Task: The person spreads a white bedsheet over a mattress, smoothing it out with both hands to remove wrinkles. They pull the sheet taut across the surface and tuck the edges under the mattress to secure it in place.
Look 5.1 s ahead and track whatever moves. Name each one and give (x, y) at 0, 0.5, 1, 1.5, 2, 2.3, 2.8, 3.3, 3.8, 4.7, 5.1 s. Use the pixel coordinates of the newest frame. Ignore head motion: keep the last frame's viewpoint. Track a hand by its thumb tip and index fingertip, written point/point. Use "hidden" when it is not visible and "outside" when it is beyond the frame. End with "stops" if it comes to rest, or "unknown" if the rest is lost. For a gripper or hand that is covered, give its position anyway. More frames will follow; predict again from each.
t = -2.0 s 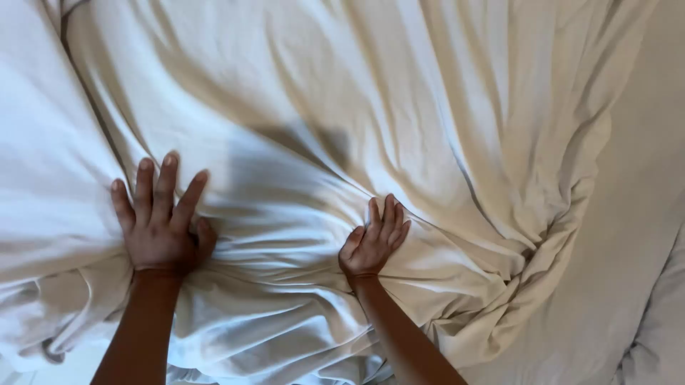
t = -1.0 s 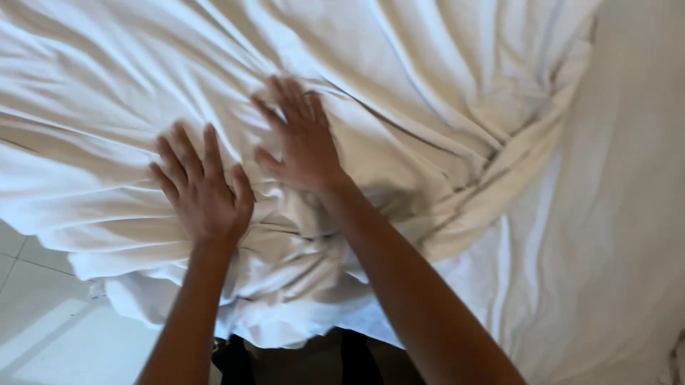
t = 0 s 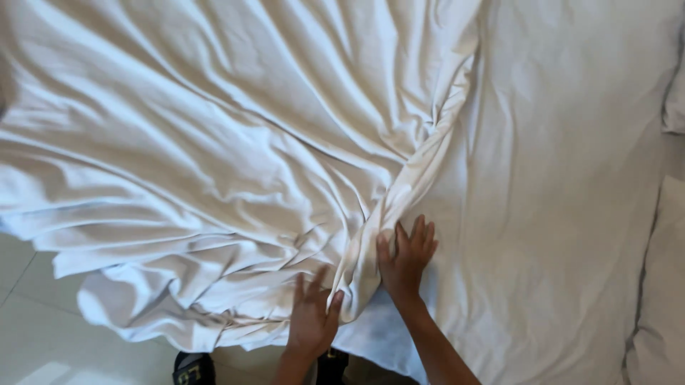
white top bedsheet: (236, 150) (205, 134) (231, 137) (268, 150) (318, 180) (319, 184) (319, 183) (268, 156) (276, 153) (383, 193) (363, 110)
left hand: (341, 292)/(338, 274) (233, 256)/(242, 257) (277, 270)/(265, 251) (364, 315)/(367, 289) (433, 383)/(434, 360) (437, 369)/(436, 357) outside (349, 343)/(344, 336) (382, 317)/(361, 284) (503, 384)/(511, 349) (460, 332)/(468, 293)
right hand: (382, 239)/(398, 221) (286, 197)/(311, 165) (346, 194)/(360, 180) (437, 284)/(432, 276) (501, 334)/(475, 318) (494, 320)/(482, 310) (528, 322)/(514, 316) (341, 247)/(343, 242) (354, 253)/(374, 232) (530, 337)/(532, 334) (540, 314)/(569, 298)

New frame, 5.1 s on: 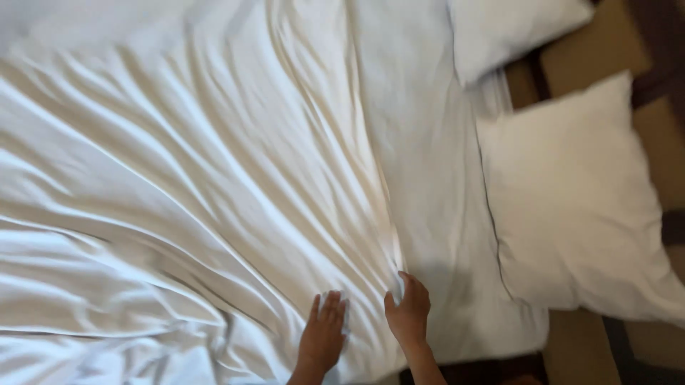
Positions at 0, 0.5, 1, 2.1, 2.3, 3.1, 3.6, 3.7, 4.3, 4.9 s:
white top bedsheet: (193, 198) (157, 71) stops
left hand: (347, 335)/(343, 299) (12, 176)/outside outside (53, 93)/(102, 28) outside/(64, 79) outside outside outside outside outside
right hand: (390, 292)/(404, 270) (202, 197)/(219, 139) (122, 144)/(141, 66) (30, 207)/(62, 94) outside unknown

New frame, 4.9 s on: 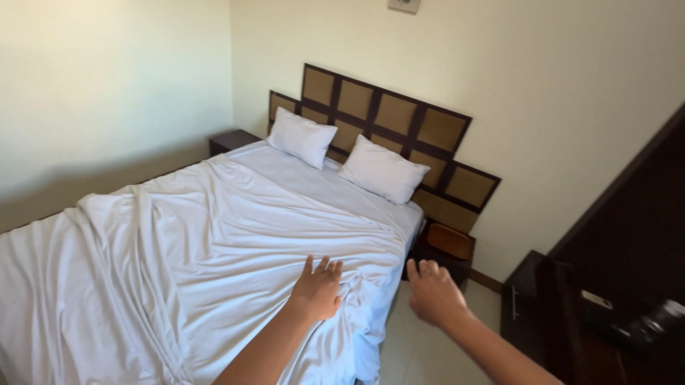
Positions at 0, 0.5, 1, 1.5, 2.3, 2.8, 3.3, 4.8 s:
left hand: (337, 299)/(337, 263) (314, 293)/(313, 262) (302, 280)/(295, 268) (296, 292)/(297, 271) (228, 243)/(245, 221) (193, 263)/(212, 240) (171, 254)/(190, 232) (128, 201)/(142, 187)
right hand: (411, 297)/(413, 260) (348, 298)/(385, 268) (330, 303)/(373, 285) (336, 304)/(374, 277) (267, 292)/(297, 264) (248, 299)/(278, 278) (234, 285)/(264, 272) (177, 223)/(198, 199)

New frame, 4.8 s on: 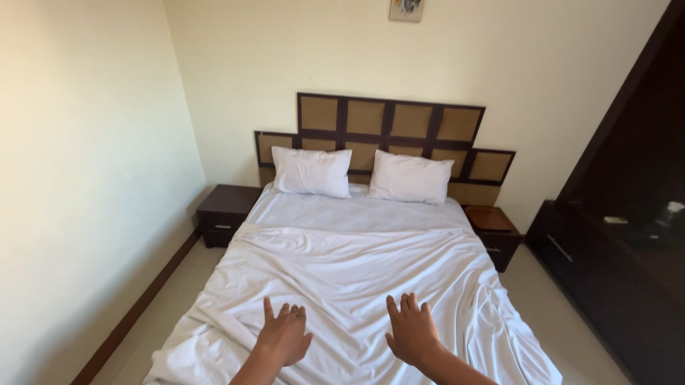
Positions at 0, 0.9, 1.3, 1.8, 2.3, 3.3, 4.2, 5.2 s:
left hand: (309, 335)/(300, 308) (279, 321)/(287, 295) (259, 327)/(266, 301) (203, 319)/(216, 297) (183, 317)/(203, 294) (194, 321)/(217, 302) (173, 304)/(200, 280) (173, 273)/(198, 246)
right hand: (390, 335)/(393, 296) (329, 340)/(346, 301) (329, 339)/(332, 308) (278, 343)/(295, 306) (185, 350)/(214, 302) (233, 354)/(233, 312) (158, 343)/(165, 298) (184, 317)/(194, 277)

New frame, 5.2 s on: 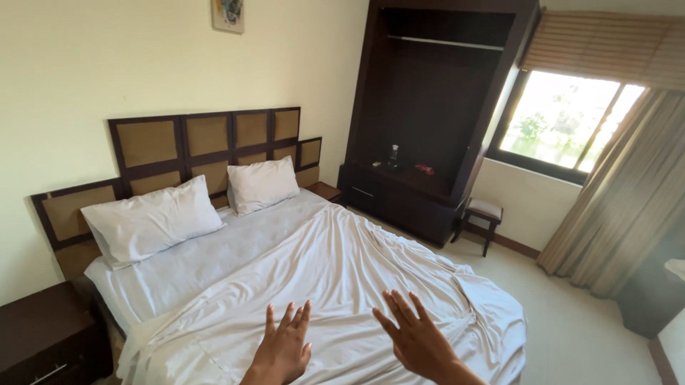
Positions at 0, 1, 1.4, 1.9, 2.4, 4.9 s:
left hand: (308, 347)/(305, 303) (238, 305)/(240, 270) (235, 290)/(239, 259) (179, 255)/(186, 231) (140, 240)/(146, 218) (222, 324)/(228, 314)
right hand: (395, 342)/(376, 306) (308, 308)/(292, 277) (306, 289)/(290, 261) (239, 259)/(229, 234) (199, 236)/(188, 215) (248, 272)/(244, 264)

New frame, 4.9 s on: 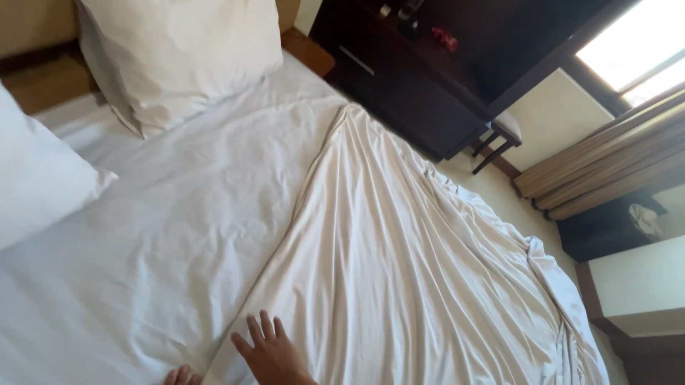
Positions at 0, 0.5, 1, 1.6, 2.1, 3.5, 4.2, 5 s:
white top bedsheet: (412, 283) (420, 243) (420, 264) (425, 260) (408, 255) (490, 368) outside outside
left hand: (186, 379)/(190, 351) (284, 369)/(280, 341) (312, 373)/(312, 359) (317, 365)/(318, 343) outside outside outside outside
right hand: (251, 352)/(235, 328) (282, 384)/(269, 355) (280, 376)/(287, 362) (290, 371)/(285, 351) (329, 368)/(309, 354) (394, 334)/(390, 322) outside outside

